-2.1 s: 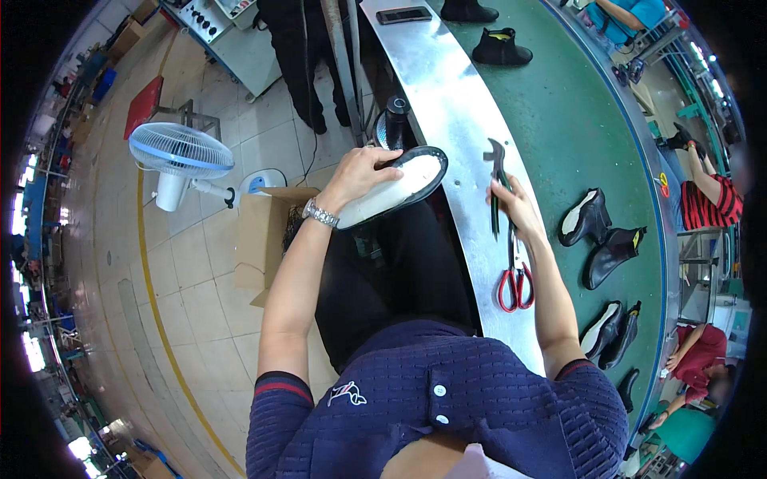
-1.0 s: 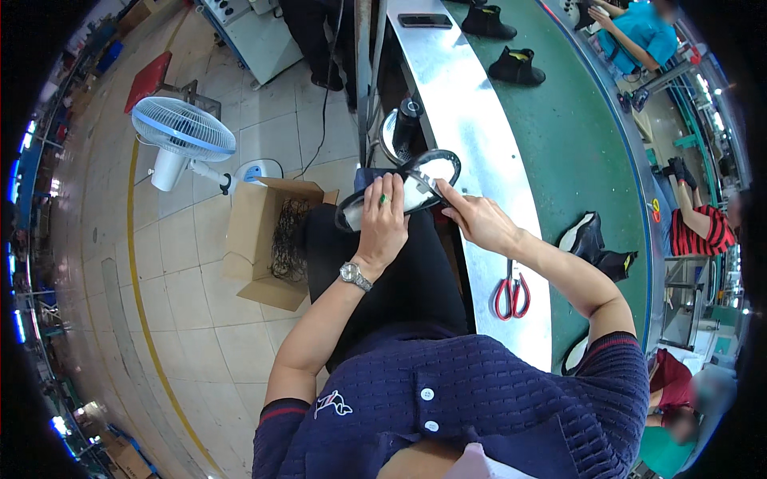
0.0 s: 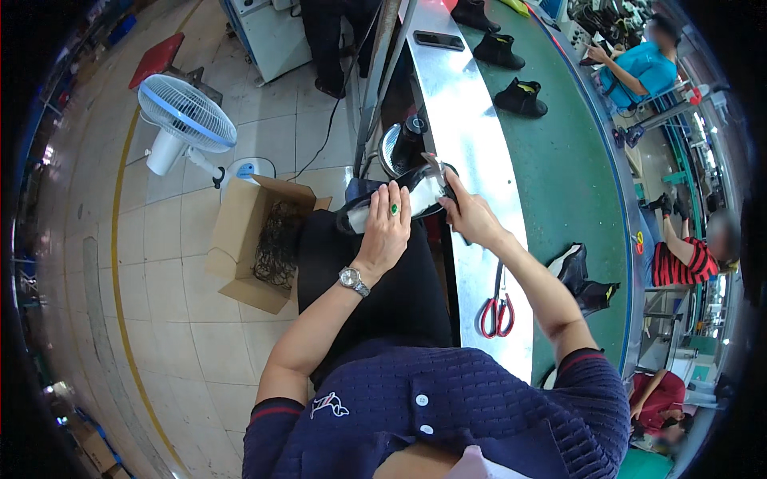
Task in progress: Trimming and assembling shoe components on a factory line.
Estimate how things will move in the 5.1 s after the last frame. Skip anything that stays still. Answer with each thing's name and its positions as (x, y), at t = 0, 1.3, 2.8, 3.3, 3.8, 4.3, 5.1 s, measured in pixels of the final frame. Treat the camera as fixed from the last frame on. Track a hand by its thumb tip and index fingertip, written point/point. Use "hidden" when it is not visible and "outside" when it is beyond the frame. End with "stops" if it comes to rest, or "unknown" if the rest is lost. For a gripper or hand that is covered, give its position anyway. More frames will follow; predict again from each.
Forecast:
black ankle boot with white insole: (405, 200) (398, 200) (388, 232) (344, 263) (357, 260) stops
green-handled lasting pliers: (447, 188) (426, 188) (435, 197) (363, 264) (367, 272) (347, 215) (345, 258)
left hand: (396, 218)/(397, 188) (384, 221)/(384, 191) (360, 249)/(334, 195) (320, 268)/(320, 271) (330, 253)/(350, 241) (345, 250)/(337, 225) (353, 277)/(348, 244)
right hand: (446, 193)/(446, 167) (427, 207)/(422, 167) (437, 230)/(435, 192) (379, 279)/(355, 247) (386, 287)/(354, 260) (363, 225)/(326, 204) (362, 269)/(326, 238)

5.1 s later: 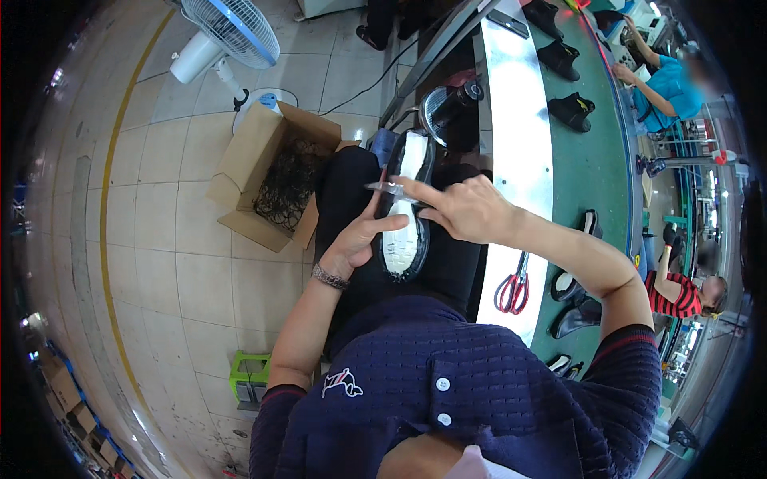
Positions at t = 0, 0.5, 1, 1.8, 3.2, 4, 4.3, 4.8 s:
black ankle boot with white insole: (405, 208) (408, 207) (407, 202) (388, 209) (516, 186) (585, 204) stops
black ankle boot with white insole: (572, 113) (572, 113) (572, 113) (572, 113) (572, 113) (574, 123) (572, 129) (584, 210)
green-handled lasting pliers: (411, 195) (430, 224) (408, 219) (453, 184) (542, 220) stops
left hand: (403, 220)/(395, 186) (381, 212)/(393, 192) (403, 234)/(389, 198) (398, 202)/(396, 184) (438, 164)/(423, 121) (706, 208)/(716, 273) (713, 230)/(719, 286) (529, 246)/(537, 198)
right hand: (424, 212)/(398, 169) (461, 219)/(399, 230) (429, 223)/(382, 198) (451, 212)/(455, 166) (537, 221)/(530, 222) (554, 110)/(569, 108) (570, 127)/(570, 132) (630, 179)/(622, 195)

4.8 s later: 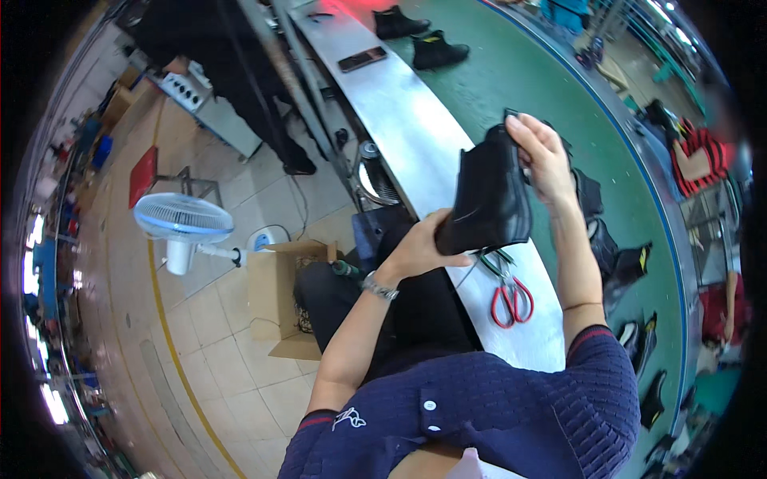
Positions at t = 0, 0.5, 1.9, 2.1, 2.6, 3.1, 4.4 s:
black ankle boot with white insole: (489, 194) (466, 238) (350, 301) (355, 298) (356, 300) (354, 302) (345, 297)
green-handled lasting pliers: (491, 259) (491, 259) (433, 242) (380, 271) (366, 268) (365, 264) (467, 221)
left hand: (468, 263)/(458, 209) (452, 289)/(455, 245) (351, 299)/(335, 289) (353, 298)/(330, 284) (327, 258)/(329, 243) (325, 254)/(327, 243) (332, 284)/(318, 269)
right hand: (509, 118)/(517, 142) (477, 182)/(478, 200) (426, 255)/(427, 241) (376, 289)/(368, 260) (350, 280)/(349, 257) (370, 277)/(351, 249) (464, 244)/(472, 213)

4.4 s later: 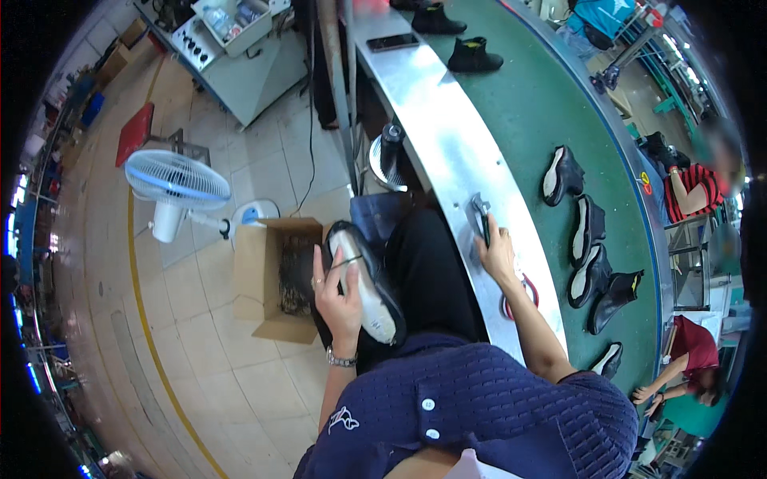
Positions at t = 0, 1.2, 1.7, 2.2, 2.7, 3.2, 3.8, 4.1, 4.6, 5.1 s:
black ankle boot with white insole: (366, 284) (362, 275) (363, 284) (366, 286) (397, 265) (397, 207) (401, 211) (399, 215) stops
green-handled lasting pliers: (482, 219) (481, 231) (481, 231) (481, 231) (481, 231) (488, 234) (435, 205) (428, 212) (427, 167) (423, 175)
red-handled scissors: (518, 293) (418, 310) (398, 323) (454, 289) (523, 283) (529, 289) stops
thin black band: (349, 260) (343, 252) (339, 271) (257, 274) hidden hidden hidden hidden hidden hidden
left hand: (354, 268)/(339, 251) (330, 260)/(329, 255) (327, 278)/(325, 273) (238, 305)/(230, 296) (414, 263)/(406, 234) (399, 184)/(391, 180) (410, 228)/(381, 186) (406, 233)/(389, 192) (406, 228)/(396, 198) (400, 227)/(392, 200)
right hand: (476, 241)/(488, 213) (419, 302)/(407, 329) (379, 320)/(390, 342) (447, 296)/(447, 293) (510, 274)/(521, 262) (483, 237)/(487, 233) (438, 219)/(419, 191) (437, 230)/(427, 198) (433, 200)/(419, 165) (428, 193)/(417, 163)

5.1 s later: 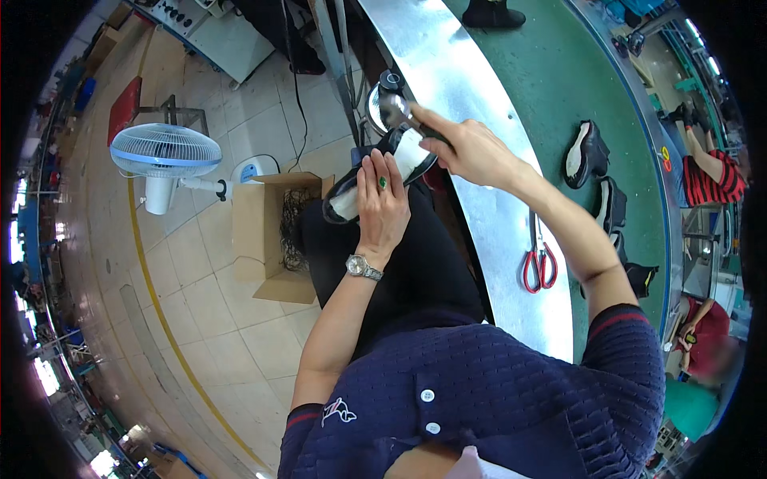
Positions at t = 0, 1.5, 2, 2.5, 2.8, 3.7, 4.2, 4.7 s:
black ankle boot with white insole: (391, 170) (394, 169) (396, 170) (388, 173) (383, 176) (349, 243) (362, 245) (361, 244)
green-handled lasting pliers: (422, 127) (431, 181) (428, 143) (391, 159) (385, 159) (370, 250) (361, 265) (367, 265)
left hand: (397, 185)/(386, 154) (385, 189)/(371, 159) (390, 192)/(379, 164) (386, 195)/(378, 174) (367, 205)/(349, 175) (330, 256)/(330, 267) (349, 270)/(345, 267) (331, 236)/(341, 211)
right hand: (428, 147)/(416, 113) (441, 193)/(422, 161) (430, 165)/(415, 125) (411, 183)/(387, 137) (402, 188)/(380, 140) (392, 262)/(366, 228) (387, 271)/(348, 251) (393, 272)/(355, 251)

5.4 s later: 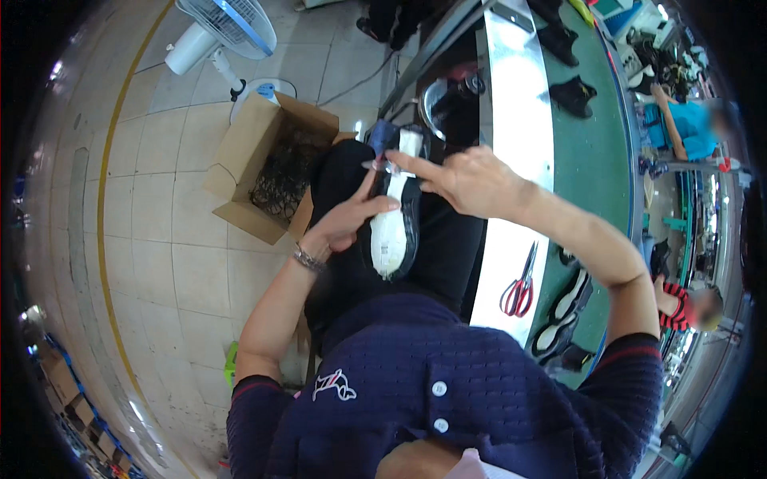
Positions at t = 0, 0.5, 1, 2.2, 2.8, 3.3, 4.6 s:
black ankle boot with white insole: (395, 205) (405, 204) (406, 201) (405, 205) (400, 204) (396, 208) (417, 249)
green-handled lasting pliers: (407, 171) (411, 191) (430, 217) (405, 241) (396, 232) (429, 177) (454, 294)
left hand: (398, 201)/(384, 167) (394, 219)/(390, 181) (377, 204)/(386, 179) (405, 264)/(380, 187) (397, 278)/(395, 221) (397, 208)/(387, 170) (434, 227)/(415, 209)
right hand: (422, 189)/(391, 148) (425, 209)/(399, 167) (459, 211)/(393, 228) (431, 244)/(375, 223) (426, 237)/(378, 207) (438, 210)/(431, 167) (438, 287)/(459, 317)

